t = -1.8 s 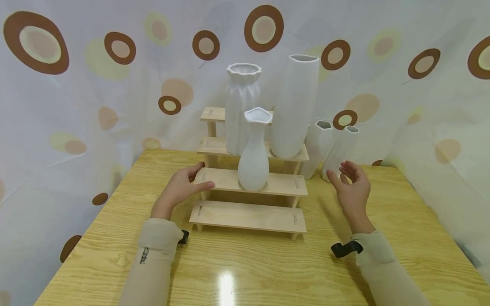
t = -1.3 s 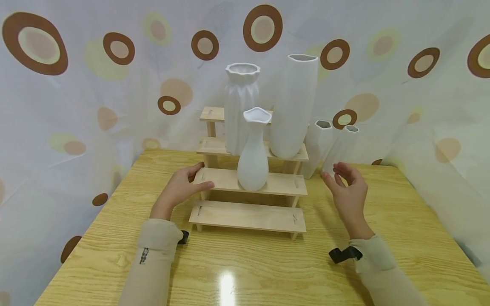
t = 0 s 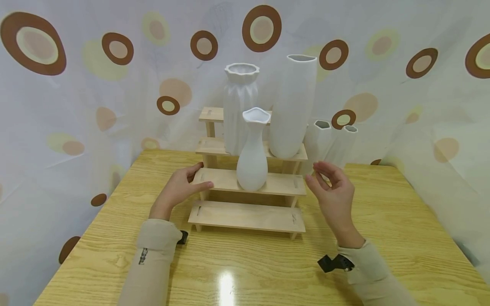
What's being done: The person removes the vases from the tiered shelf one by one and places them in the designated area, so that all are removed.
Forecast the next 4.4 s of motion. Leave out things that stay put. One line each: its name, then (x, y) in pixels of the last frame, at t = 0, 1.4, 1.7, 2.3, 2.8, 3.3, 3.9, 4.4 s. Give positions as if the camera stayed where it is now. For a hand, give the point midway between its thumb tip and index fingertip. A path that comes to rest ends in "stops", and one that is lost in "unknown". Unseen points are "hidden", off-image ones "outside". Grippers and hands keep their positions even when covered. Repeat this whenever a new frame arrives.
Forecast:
white pear-shaped vase with flared rim: (253, 156) (253, 156) (253, 156) (253, 156) (253, 155) (253, 156) (257, 158) (266, 161)
right hand: (314, 169) (280, 167) (273, 165) (264, 162) (260, 161) (259, 161) (261, 162) (270, 166)

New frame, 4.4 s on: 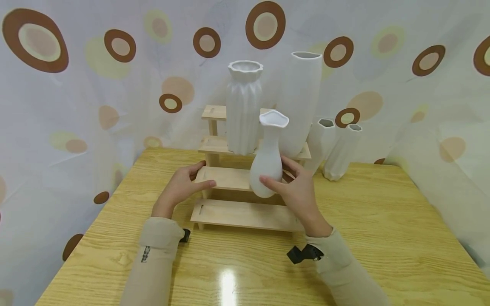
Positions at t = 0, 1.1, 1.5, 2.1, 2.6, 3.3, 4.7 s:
white pear-shaped vase with flared rim: (269, 160) (295, 165) (306, 164) (325, 164) (338, 160) (343, 157) (326, 164)
right hand: (273, 165) (297, 170) (307, 170) (323, 171) (336, 167) (338, 163) (323, 169)

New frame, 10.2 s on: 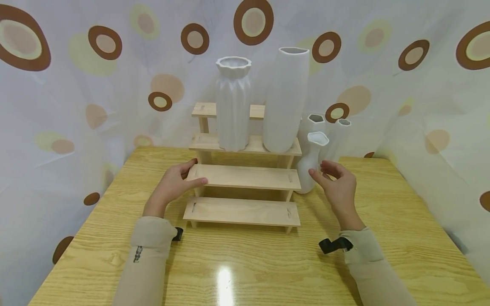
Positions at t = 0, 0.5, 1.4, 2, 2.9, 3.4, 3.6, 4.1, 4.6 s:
right hand: (318, 165) (319, 164) (319, 162) (318, 161) (315, 156) (310, 150) (308, 148) (304, 143) (298, 140)

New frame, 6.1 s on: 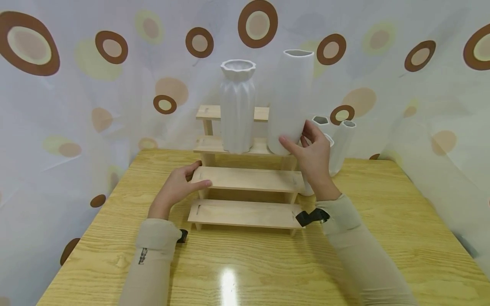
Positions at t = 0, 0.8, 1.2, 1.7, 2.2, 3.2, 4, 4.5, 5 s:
tall smooth white vase: (290, 104) (291, 103) (291, 104) (293, 104) (294, 107) (301, 116) (319, 129) (338, 131) (356, 130)
right hand: (294, 129) (289, 127) (288, 126) (289, 127) (290, 130) (295, 142) (311, 155) (325, 160) (339, 160)

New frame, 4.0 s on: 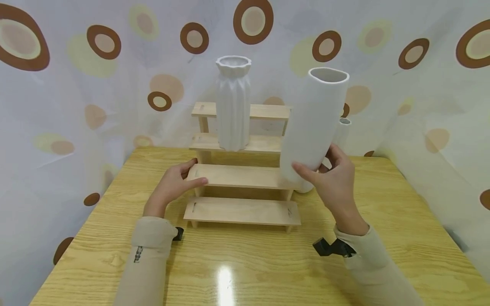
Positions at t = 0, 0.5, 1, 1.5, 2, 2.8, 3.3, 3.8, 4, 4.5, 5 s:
tall smooth white vase: (314, 127) (333, 128) (351, 127) (368, 127) (382, 127) (381, 132) (376, 135) (369, 139) (366, 141) (361, 145) (357, 148)
right hand: (306, 152) (320, 157) (334, 157) (348, 156) (360, 156) (361, 155) (358, 156) (354, 158) (352, 160) (351, 162) (349, 164)

